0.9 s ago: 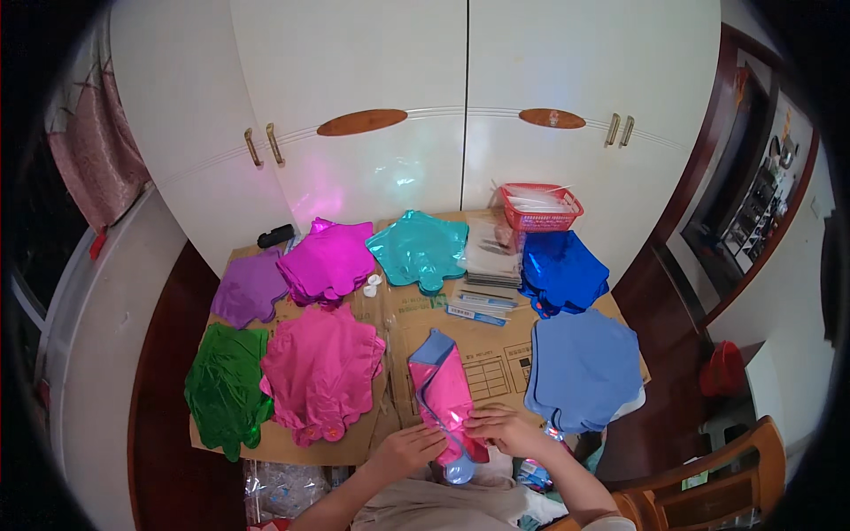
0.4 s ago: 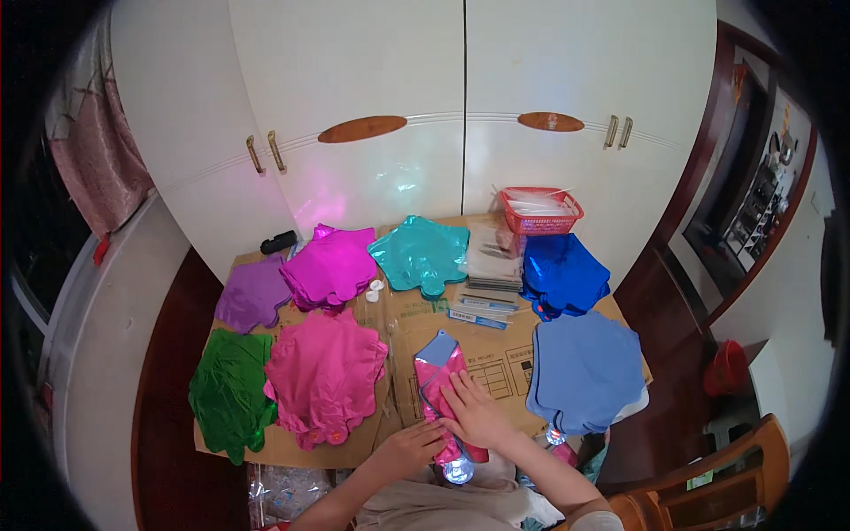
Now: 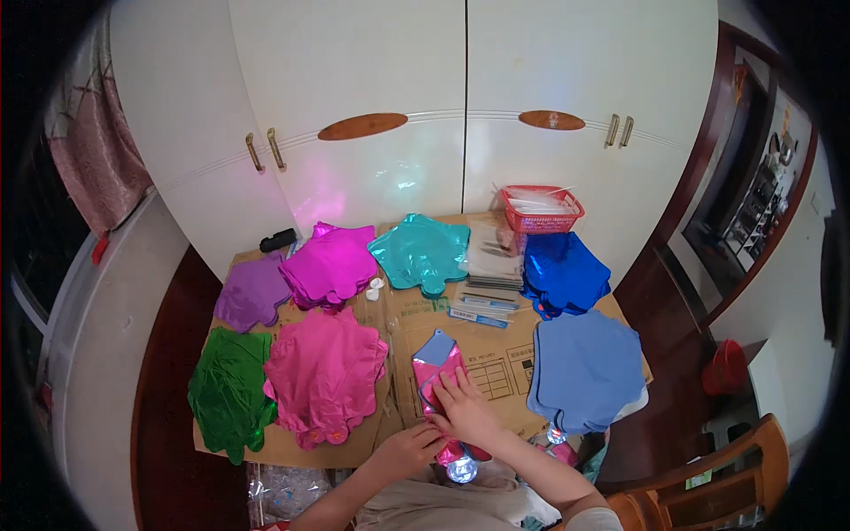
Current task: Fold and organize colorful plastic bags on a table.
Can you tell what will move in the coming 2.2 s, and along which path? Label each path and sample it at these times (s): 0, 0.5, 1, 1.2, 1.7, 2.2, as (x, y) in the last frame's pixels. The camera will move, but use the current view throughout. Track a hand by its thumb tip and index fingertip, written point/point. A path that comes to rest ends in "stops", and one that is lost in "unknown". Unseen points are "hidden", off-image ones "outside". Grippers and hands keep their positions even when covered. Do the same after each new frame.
folded pink and blue foil bags: (446, 401) (445, 400) (444, 401) (444, 400) (442, 387) (441, 383)
left hand: (435, 452)/(445, 439) (432, 452)/(444, 440) (431, 453)/(443, 440) (424, 444)/(435, 430) (414, 375)/(413, 353) (414, 368)/(412, 346)

